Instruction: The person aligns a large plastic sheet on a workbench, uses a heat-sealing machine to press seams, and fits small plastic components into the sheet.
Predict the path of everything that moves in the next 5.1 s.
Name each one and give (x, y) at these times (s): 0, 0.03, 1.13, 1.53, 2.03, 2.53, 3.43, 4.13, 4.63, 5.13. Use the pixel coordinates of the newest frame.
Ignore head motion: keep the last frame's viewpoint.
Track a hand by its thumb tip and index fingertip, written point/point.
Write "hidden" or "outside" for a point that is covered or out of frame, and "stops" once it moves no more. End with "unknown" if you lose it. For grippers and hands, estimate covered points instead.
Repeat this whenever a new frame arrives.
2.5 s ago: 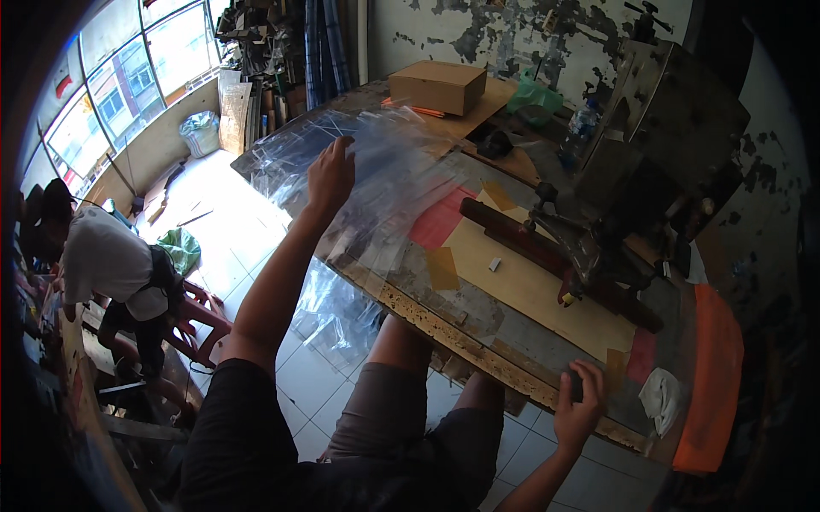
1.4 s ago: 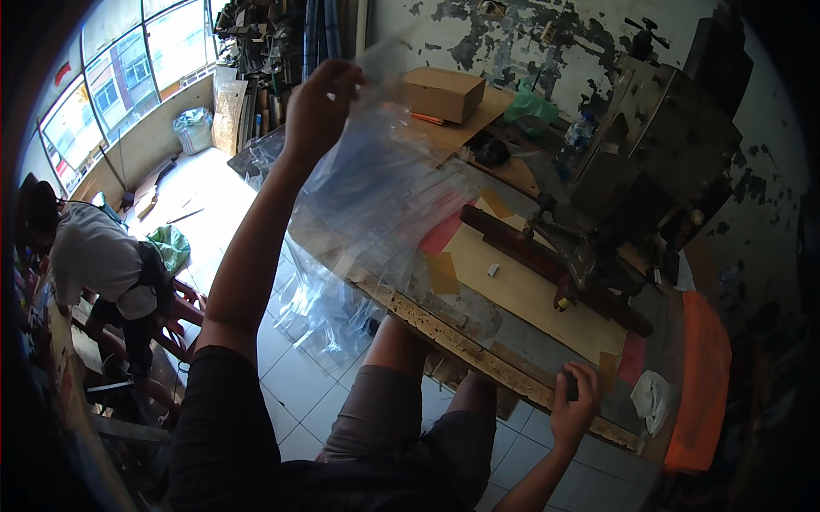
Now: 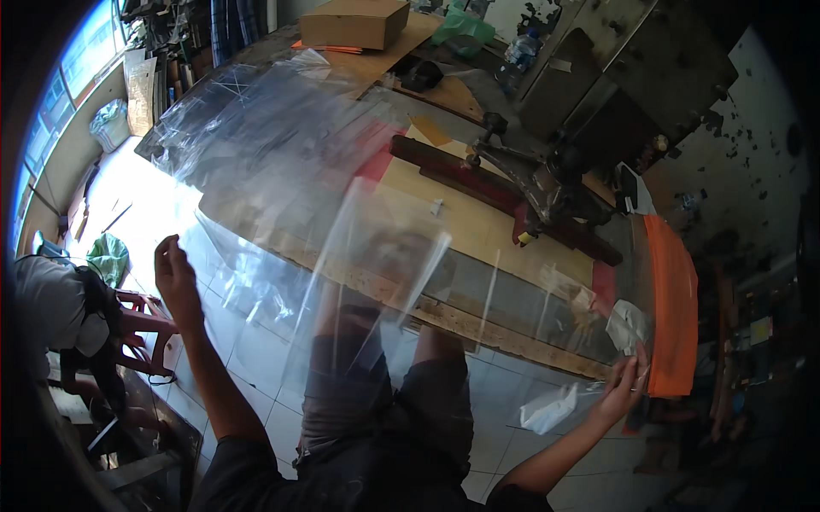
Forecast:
large clear plastic sheet: (397, 294) (393, 295) (301, 251) (384, 242) (472, 314) (532, 381) (492, 379) (460, 359) (435, 365) (452, 353)
right hand: (636, 359)/(638, 343) (639, 361)/(642, 347) (636, 356)/(636, 338) (639, 384)/(640, 364) (656, 378)/(651, 347) (683, 375)/(672, 351) (546, 387)/(595, 342) (552, 445)/(548, 442) (493, 421)/(490, 413) (520, 408)/(512, 386)

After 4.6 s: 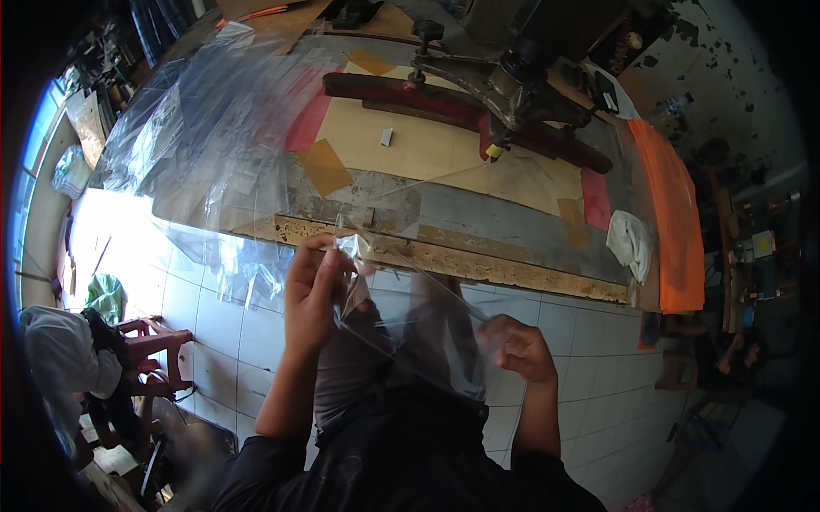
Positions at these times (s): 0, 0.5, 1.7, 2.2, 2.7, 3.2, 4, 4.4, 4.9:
large clear plastic sheet: (416, 314) (430, 297) (423, 294) (401, 298) (381, 290) (387, 301) (404, 358) (473, 368) (491, 364)
left hand: (330, 254)/(337, 243) (493, 368)/(479, 331) (490, 350)/(473, 325) (274, 260)/(283, 245) (172, 252)/(185, 211) (179, 260)/(181, 235) (237, 311)/(234, 281) (410, 354)/(410, 326) (401, 358)/(414, 369)
right hand: (497, 363)/(492, 354) (521, 347)/(507, 323) (513, 350)/(507, 309) (538, 328)/(536, 297) (547, 319)/(545, 294) (590, 324)/(588, 294) (646, 368)/(646, 321) (655, 396)/(663, 340) (632, 393)/(633, 356)

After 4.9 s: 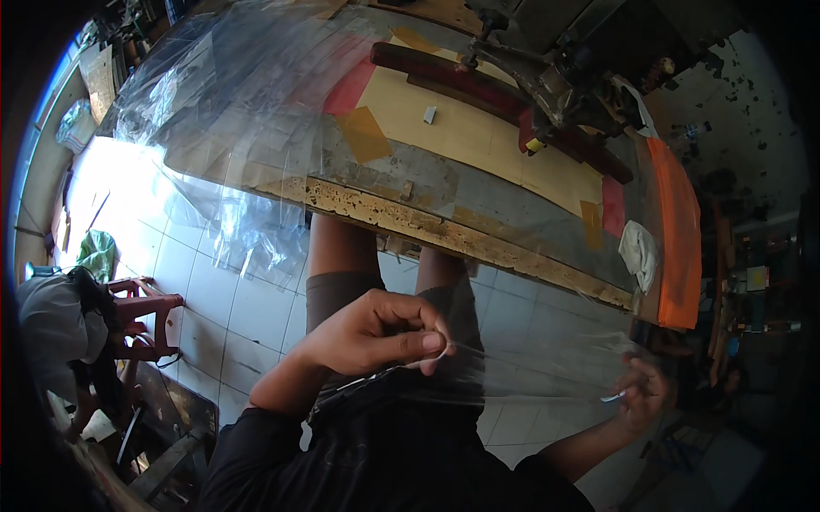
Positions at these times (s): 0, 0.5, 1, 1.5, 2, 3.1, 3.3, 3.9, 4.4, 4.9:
large clear plastic sheet: (512, 352) (516, 346) (531, 332) (531, 329) (532, 329) (475, 367) (507, 396) (504, 429) (508, 410) (528, 419)
left hand: (435, 337)/(444, 349) (456, 345)/(453, 336) (466, 344)/(455, 342) (467, 355)/(472, 327) (464, 311)/(466, 327) (446, 418)/(443, 422) (493, 419)/(491, 435) (465, 446)/(461, 429) (476, 417)/(453, 412) (448, 488)/(508, 441)
right hand: (634, 396)/(636, 361) (636, 361)/(635, 336) (654, 329)/(655, 305) (656, 324)/(658, 300) (656, 348)/(664, 316) (558, 375)/(571, 351) (543, 443)/(581, 398) (518, 437)/(544, 442) (533, 420)/(553, 415) (539, 438)/(557, 432)

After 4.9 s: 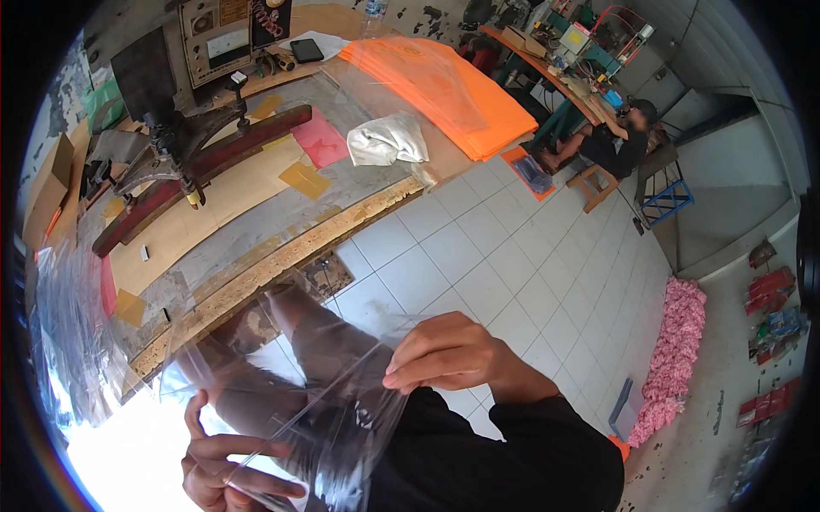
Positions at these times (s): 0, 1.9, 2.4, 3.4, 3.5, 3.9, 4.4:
large clear plastic sheet: (301, 403) (299, 305) (269, 284) (253, 272) (251, 271) (232, 287) (230, 278)
left hand: (268, 498)/(232, 444) (255, 333)/(238, 316) (177, 292)/(179, 286) (183, 298)/(170, 274) (180, 296)/(167, 273) (160, 294)/(137, 267) (166, 298)/(148, 274)
right hand: (398, 388)/(392, 376) (328, 217)/(324, 215) (335, 161)/(332, 167) (317, 184)/(319, 177) (318, 183)/(319, 175) (285, 195)/(283, 186) (295, 189)/(293, 181)

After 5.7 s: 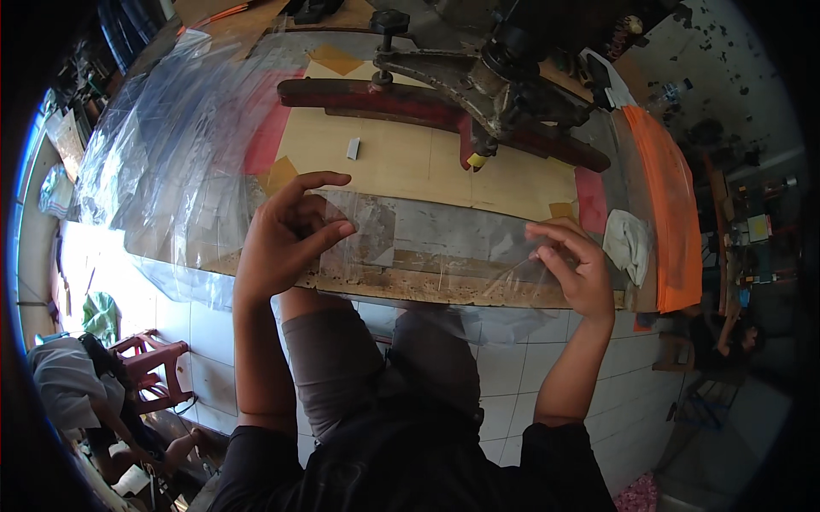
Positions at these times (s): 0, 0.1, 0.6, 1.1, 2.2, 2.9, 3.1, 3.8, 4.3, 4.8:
large clear plastic sheet: (433, 269) (429, 269) (439, 272) (440, 281) (448, 281) (448, 283) (449, 284) (453, 285) (456, 284) (463, 287)
left hand: (350, 228)/(342, 181) (350, 229)/(343, 182) (346, 228)/(340, 179) (345, 226)/(339, 178) (345, 230)/(338, 184) (345, 231)/(338, 186) (345, 231)/(339, 185) (346, 232)/(337, 186) (344, 233)/(335, 183) (356, 234)/(361, 219)
right hand: (542, 249)/(532, 226) (534, 258)/(528, 229) (555, 285)/(544, 247) (552, 292)/(542, 274) (555, 280)/(556, 280) (556, 281)/(563, 281) (558, 283)/(565, 283) (560, 285)/(576, 280) (573, 280)/(594, 274) (587, 250)/(594, 243)

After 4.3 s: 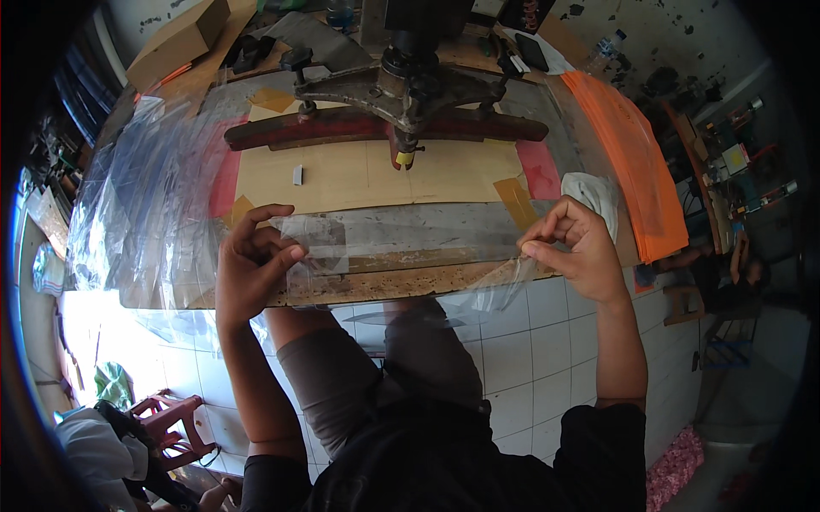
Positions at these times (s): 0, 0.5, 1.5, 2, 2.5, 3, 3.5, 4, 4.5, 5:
large clear plastic sheet: (410, 275) (418, 277) (430, 272) (422, 252) (417, 239) (416, 235) (414, 236) (416, 235) (411, 234) (406, 230)
left hand: (303, 251)/(287, 208) (309, 247)/(312, 234) (303, 223)/(313, 217) (315, 180)/(317, 171) (318, 177)/(317, 171) (317, 189)/(319, 173) (315, 181)/(315, 170) stops
right hand: (529, 247)/(549, 235) (540, 216)/(546, 207) (552, 194)/(556, 185) (497, 172)/(500, 165) (495, 164)/(499, 162) (506, 179)/(492, 162) (506, 168)/(495, 155) (507, 169)/(495, 155) (501, 165)/(489, 150) (505, 165)/(492, 148)

